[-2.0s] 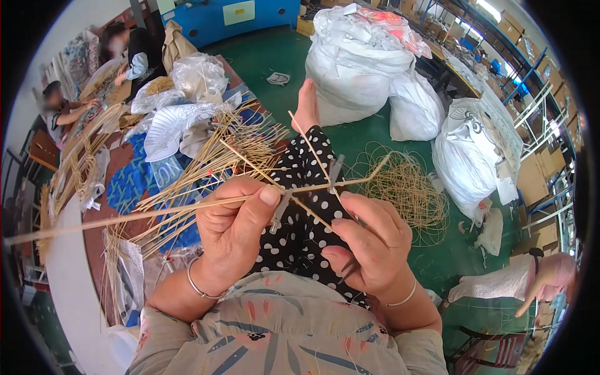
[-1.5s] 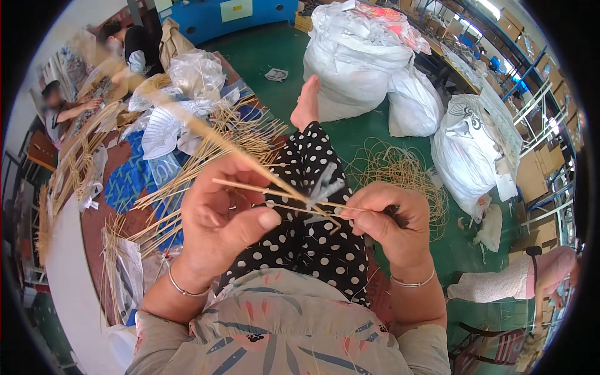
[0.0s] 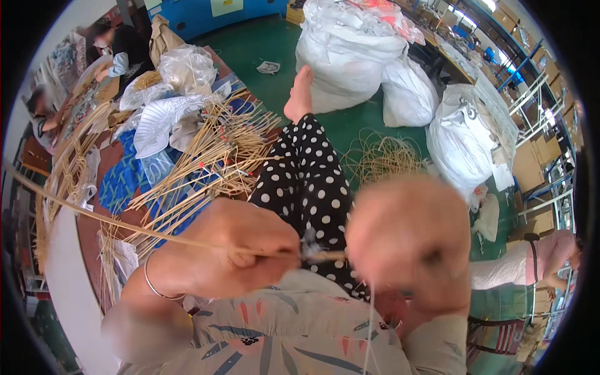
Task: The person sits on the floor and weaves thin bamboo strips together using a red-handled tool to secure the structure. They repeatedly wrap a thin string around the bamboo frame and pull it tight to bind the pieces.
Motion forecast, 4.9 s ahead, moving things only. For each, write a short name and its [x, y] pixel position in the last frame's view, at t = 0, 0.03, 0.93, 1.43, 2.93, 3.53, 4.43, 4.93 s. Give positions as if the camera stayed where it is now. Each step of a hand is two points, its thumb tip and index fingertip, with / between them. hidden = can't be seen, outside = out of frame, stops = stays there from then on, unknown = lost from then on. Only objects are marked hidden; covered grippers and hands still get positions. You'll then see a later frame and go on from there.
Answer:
bent bamboo strip frame: [281, 253] [284, 267] [284, 234] [299, 240] [283, 337] [280, 312] [295, 295] [296, 270]
purple-handled scissors: [431, 258] [415, 225] [339, 244] [320, 326] [345, 262] [360, 250] [373, 252] hidden
thin white string: [370, 323] [359, 316] [309, 300] [313, 305] [320, 338] [314, 339] [318, 336] [324, 322]
long silver metal clip: [309, 246] [315, 258] [278, 221] [308, 242] hidden [345, 292] [342, 279] [324, 248]
small gray metal clip: hidden hidden hidden hidden hidden hidden [352, 286] [331, 258]
left hand: [291, 265]/[286, 256] [293, 272]/[291, 263] [278, 241]/[279, 236] [281, 260]/[282, 248] [306, 311]/[309, 306] [308, 303]/[317, 300] [314, 295]/[320, 290] [303, 282]/[307, 269]
right hand: [390, 302]/[373, 291] [366, 280]/[354, 270] [307, 249]/[298, 231] [328, 281]/[327, 270] [344, 283]/[355, 279] [350, 287]/[327, 278] [337, 274]/[336, 272] [339, 217]/[332, 216]

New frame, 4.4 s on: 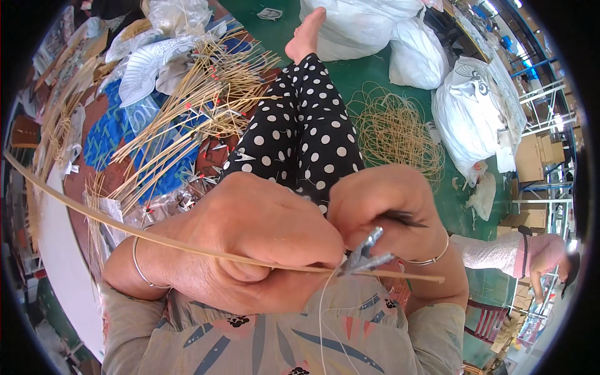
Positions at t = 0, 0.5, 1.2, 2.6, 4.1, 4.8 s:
bent bamboo strip frame: [295, 268] [300, 235] [118, 66] [297, 123] [313, 129] [317, 130]
purple-handled scissors: [401, 218] hidden hidden hidden [334, 160] [330, 155]
thin white string: [322, 323] [333, 309] hidden [342, 265] [323, 268] [321, 271]
long silver metal clip: [361, 251] [340, 206] hidden [274, 104] [277, 102] [284, 105]
small gray metal clip: [373, 262] [350, 221] hidden hidden hidden hidden
left hand: [320, 269]/[331, 265] [308, 251]/[315, 234] [67, 166]/[71, 146] [282, 143]/[276, 138] [316, 183]/[297, 129] [314, 182]/[295, 137]
right hand: [352, 242]/[350, 239] [358, 165]/[349, 164] [449, 348]/[443, 336] [302, 347]/[317, 320] [324, 172]/[364, 144] [314, 170]/[355, 139]

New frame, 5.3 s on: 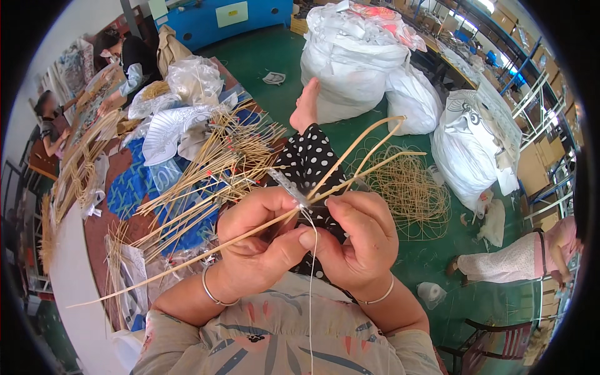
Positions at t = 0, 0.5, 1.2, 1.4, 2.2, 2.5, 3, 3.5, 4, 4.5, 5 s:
bent bamboo strip frame: [309, 201] [299, 185] [302, 179] [291, 194] [292, 212] [290, 214] [289, 209] [298, 263] [313, 253] [331, 241] [309, 260]
purple-handled scissors: [323, 217] [344, 213] [368, 215] [355, 225] hidden hidden [340, 237] [407, 243] [400, 230] [393, 217] [374, 239]
thin white string: [311, 295] [298, 294] hidden hidden hidden hidden hidden hidden hidden [359, 288] [347, 300]
long silver metal clip: [288, 187] [268, 177] [261, 152] [243, 167] [230, 188] [232, 193] [235, 184] [274, 227] [279, 210] [286, 191] [245, 226]
small gray metal clip: hidden hidden [338, 188] [324, 202] [318, 218] [316, 218] [316, 215] hidden hidden hidden hidden
left hand: [308, 233]/[296, 207] [286, 221]/[272, 193] [264, 249]/[278, 183] [314, 238]/[315, 201] [303, 222]/[308, 211] [304, 220]/[306, 211] [300, 214]/[302, 207] [310, 289]/[314, 284] [317, 370]/[337, 346] [357, 276]/[341, 267] [339, 260]/[335, 243]
right hand: [310, 226]/[334, 203] [323, 216]/[349, 189] [339, 202]/[328, 197] [323, 214]/[325, 204] [306, 233]/[322, 208] [303, 234]/[317, 208] [301, 235]/[313, 204] [366, 261]/[362, 258] [413, 370]/[390, 367] [358, 222]/[363, 221] [353, 260]/[348, 261]

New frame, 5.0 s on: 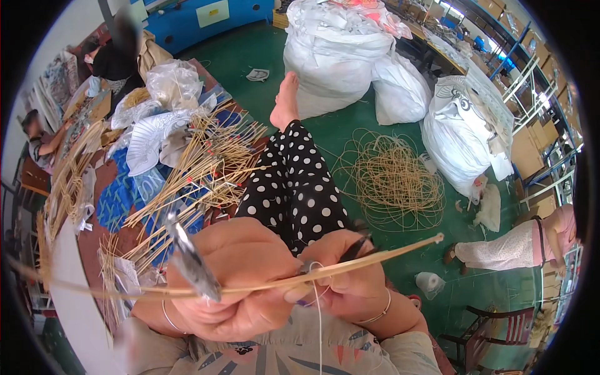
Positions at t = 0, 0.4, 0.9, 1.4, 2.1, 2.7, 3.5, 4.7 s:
bent bamboo strip frame: [272, 285] [295, 291] [272, 292] [276, 269] [285, 268] [274, 279] [274, 259] [283, 293]
purple-handled scissors: [349, 255] [383, 281] [436, 319] [348, 246] [341, 227] [347, 260] [349, 266] hidden
thin white string: [320, 323] [316, 329] [301, 338] [311, 333] [311, 335] [308, 333] [301, 318] [326, 294]
long silver metal clip: [192, 258] [240, 331] [225, 256] [246, 226] [230, 232] [207, 274] [210, 274] [178, 342]
left hand: [300, 290]/[295, 271] [299, 277]/[296, 264] [293, 303]/[291, 294] [300, 294]/[291, 287] [301, 285]/[304, 263] [300, 281]/[307, 266] [295, 251]/[293, 229] [292, 279]/[304, 251]
right hand: [325, 280]/[320, 280] [329, 305]/[318, 285] [390, 322]/[392, 260] [314, 278]/[314, 275] [310, 254]/[308, 252] [332, 265]/[316, 270] [306, 275]/[307, 270] [464, 318]/[393, 363]

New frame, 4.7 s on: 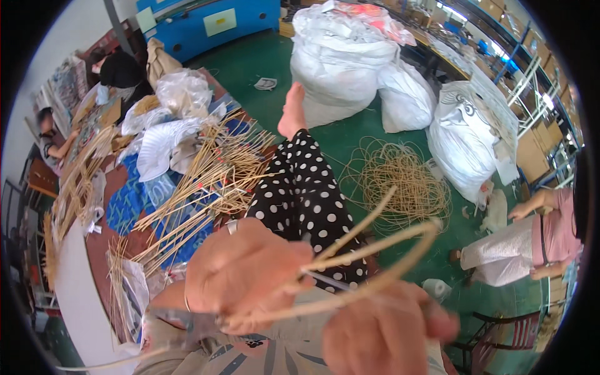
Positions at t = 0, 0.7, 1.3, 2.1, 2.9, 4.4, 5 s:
bent bamboo strip frame: [291, 281] [283, 250] [292, 289] [282, 214] [274, 220] [295, 253] [297, 257]
purple-handled scissors: hidden [332, 252] hidden hidden [320, 226] [320, 212] [326, 210]
thin white string: [328, 279] [309, 309] [354, 320] [303, 297] [304, 301] [367, 340] hidden
long silver metal clip: [192, 323] [238, 275] [189, 337] [251, 221] [240, 195] [293, 229] [289, 232]
small gray metal clip: hidden hidden hidden hidden [303, 236] hidden [302, 270]
left hand: [298, 270]/[310, 242] [290, 240]/[292, 221] [287, 280]/[285, 266] [293, 224]/[298, 213] [291, 240]/[303, 216] [313, 275]/[314, 272] [244, 240]/[245, 224]
right hand: [454, 304]/[389, 345] [304, 233]/[308, 232] outside [302, 224]/[308, 223] [331, 237]/[330, 212] [298, 236]/[301, 217] [291, 224]/[295, 222]

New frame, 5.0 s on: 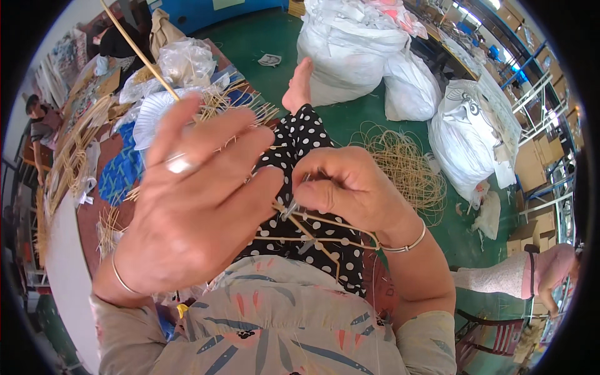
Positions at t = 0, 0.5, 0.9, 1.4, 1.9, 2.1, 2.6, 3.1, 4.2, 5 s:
bent bamboo strip frame: [305, 230] [297, 236] [264, 174] [256, 209] [121, 234] [86, 260] [102, 244] stops
bent bamboo strip frame with red-tipped clip: hidden hidden hidden hidden hidden hidden [174, 202] [199, 187] [234, 129] [297, 159]
purple-handled scissors: [336, 181] [340, 179] [324, 216] [294, 219] [248, 216] [218, 234] [284, 249] [281, 238] hidden [354, 189]
long silver metal clip: [295, 202] [321, 174] hidden hidden hidden hidden hidden hidden hidden hidden
small gray metal clip: [307, 245] [321, 253] [291, 181] [278, 209] hidden hidden hidden hidden hidden hidden
left hand: [247, 208]/[250, 189] [236, 225]/[244, 225] [218, 191]/[211, 195] [216, 230]/[214, 230] [132, 215]/[130, 210] [88, 227]/[87, 222] [160, 209]/[156, 202] [198, 187]/[197, 186] [162, 177]/[156, 172] [276, 199]/[271, 161]
right hand: [299, 193]/[302, 192] [326, 149]/[316, 163] [318, 200]/[307, 187] [279, 216]/[283, 210] [242, 229]/[235, 213] [210, 237]/[203, 221] [271, 239]/[269, 240] [270, 242]/[276, 240] [299, 152]/[303, 143] [371, 164]/[354, 151]

